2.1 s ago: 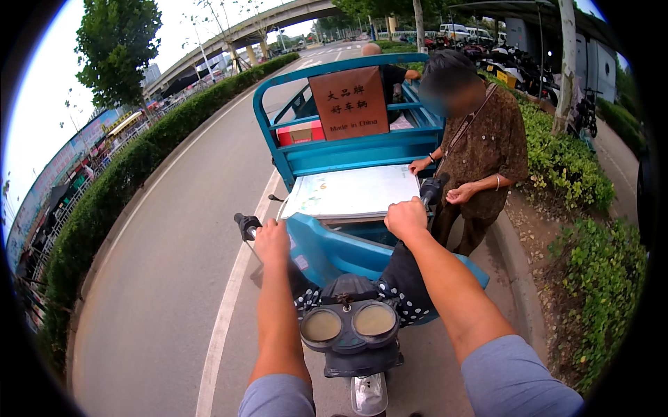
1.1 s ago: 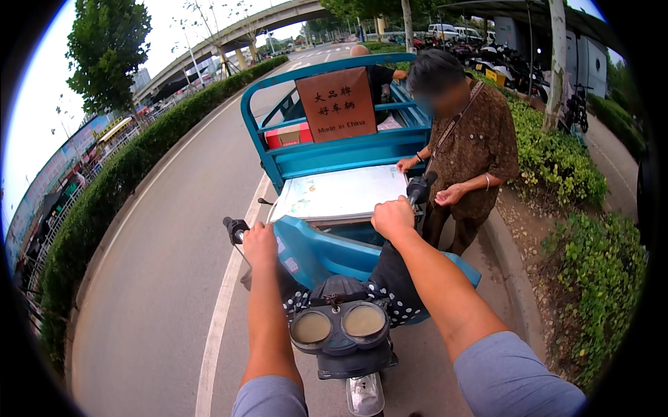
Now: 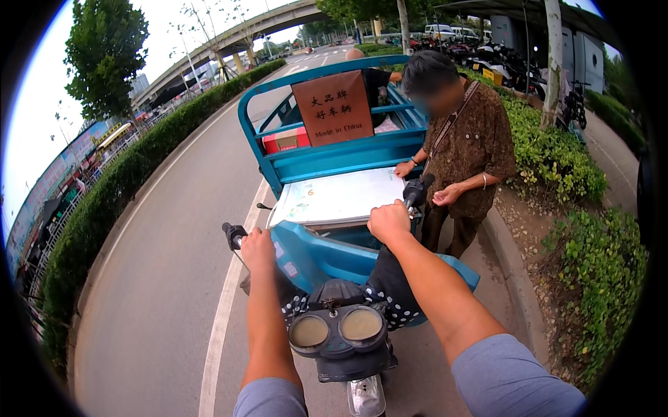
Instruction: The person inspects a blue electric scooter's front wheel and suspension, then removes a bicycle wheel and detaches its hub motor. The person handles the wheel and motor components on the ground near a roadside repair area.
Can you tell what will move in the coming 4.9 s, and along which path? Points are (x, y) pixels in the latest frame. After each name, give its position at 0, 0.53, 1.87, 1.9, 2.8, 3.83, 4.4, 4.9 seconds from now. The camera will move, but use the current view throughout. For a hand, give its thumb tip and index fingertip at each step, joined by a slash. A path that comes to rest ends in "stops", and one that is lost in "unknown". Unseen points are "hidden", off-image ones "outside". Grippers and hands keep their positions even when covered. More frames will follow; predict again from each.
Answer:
scooter steering assembly (handlebars, fork and front wheel): (345, 345) (345, 346) (345, 346) (344, 346) (345, 345) (343, 345) (341, 347) (331, 347)
left hand: (264, 238)/(266, 238) (264, 239)/(266, 239) (266, 238)/(267, 239) (266, 238)/(267, 239) (267, 237)/(267, 238) (269, 235)/(267, 238) (267, 235)/(265, 237) (271, 226)/(268, 224)

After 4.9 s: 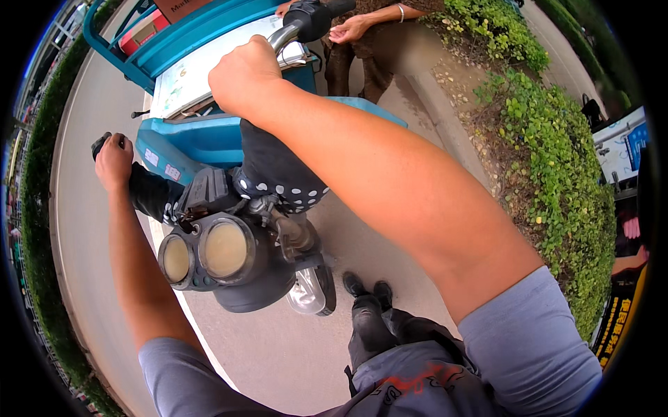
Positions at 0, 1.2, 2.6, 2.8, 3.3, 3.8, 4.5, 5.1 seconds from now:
scooter steering assembly (handlebars, fork and front wheel): (240, 261) (261, 245) (255, 245) (248, 249) (260, 257) (257, 249) (260, 245) (275, 243)
left hand: (123, 139)/(121, 139) (313, 6)/(274, 3) (379, 326)/(371, 324) (419, 300)/(411, 301) (485, 290)/(486, 292) (466, 286)/(472, 286) (356, 233)/(351, 230) (298, 290)/(282, 290)
right hand: (235, 86)/(237, 90) (428, 344)/(424, 346) (314, 88)/(306, 77) (294, 99)/(289, 94) (284, 101)/(281, 103) (288, 91)/(267, 79) (309, 121)/(315, 88) (319, 125)/(297, 89)

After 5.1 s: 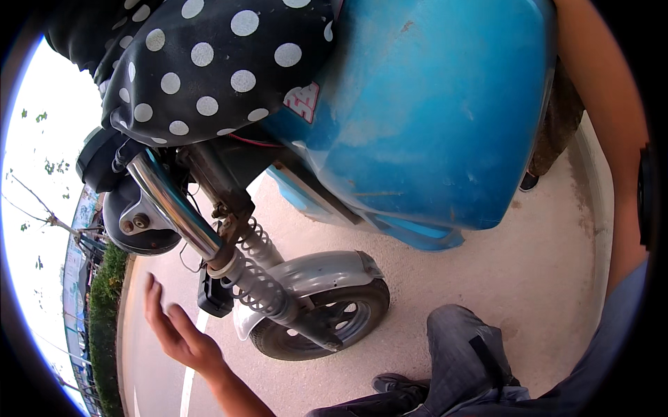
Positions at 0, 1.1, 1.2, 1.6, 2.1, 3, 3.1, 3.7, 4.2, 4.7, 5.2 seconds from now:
scooter steering assembly (handlebars, fork and front wheel): (209, 229) (209, 234) (211, 231) (214, 238) (230, 231) (237, 234) (243, 229) (225, 240) (206, 268) stops
left hand: (169, 306)/(155, 283) (110, 203)/(107, 191) (111, 203)/(108, 192) (108, 221)/(104, 209) (308, 340)/(298, 328) (241, 339)/(238, 333) (242, 339)/(239, 335) (261, 329)/(251, 320) (293, 373)/(278, 358) (289, 373)/(278, 358) (294, 365)/(283, 350)

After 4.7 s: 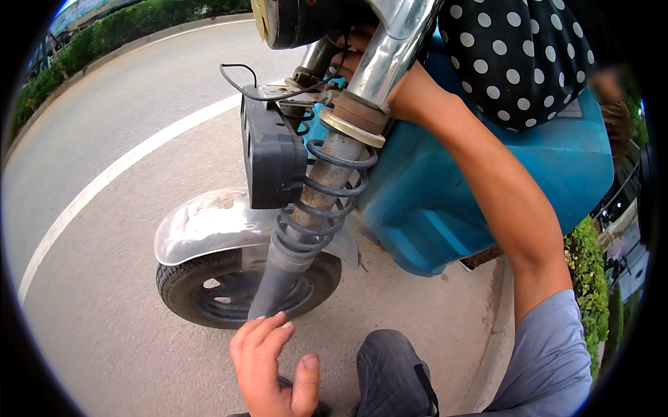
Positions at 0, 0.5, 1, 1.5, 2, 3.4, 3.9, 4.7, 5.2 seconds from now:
scooter steering assembly (handlebars, fork and front wheel): (339, 113) (368, 113) (406, 115) (380, 112) (389, 110) (389, 110) (404, 110) (442, 115) (483, 119)
left hand: (311, 357)/(291, 329) (307, 344)/(293, 316) (286, 331)/(272, 306) (283, 325)/(267, 303) (121, 244)/(128, 242) (197, 343)/(209, 317) (313, 328)/(315, 317) (299, 327)/(300, 317) (159, 291)/(169, 281)
right hand: (354, 76)/(338, 58) (345, 79)/(340, 68) (314, 77)/(311, 78) (308, 80)/(302, 69) (560, 216)/(568, 189) (406, 120)/(400, 98) (320, 81)/(316, 69) (321, 88)/(314, 80) (492, 205)/(508, 175)

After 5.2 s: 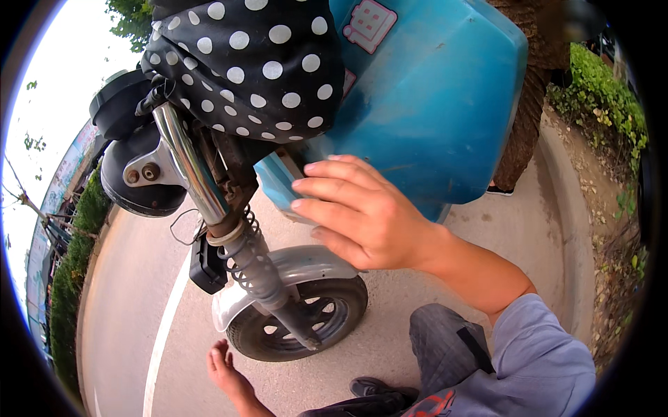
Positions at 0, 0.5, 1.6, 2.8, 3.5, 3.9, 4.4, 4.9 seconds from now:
scooter steering assembly (handlebars, fork and front wheel): (224, 214) (224, 214) (234, 224) (280, 196) (344, 148) (360, 138) (347, 147) (329, 150)
left hand: (216, 349)/(224, 341) (214, 322)/(220, 319) (244, 370)/(255, 369) (336, 404)/(337, 388) (209, 335)/(212, 322) (189, 233)/(190, 191) (180, 227)/(185, 207) (192, 288)/(194, 277)
right hand: (320, 228)/(302, 205) (400, 176)/(389, 158) (416, 153)/(401, 138) (80, 62)/(104, 45) (54, 100)/(91, 73) (56, 110)/(95, 78) (55, 116)/(94, 78) (43, 181)/(76, 133)

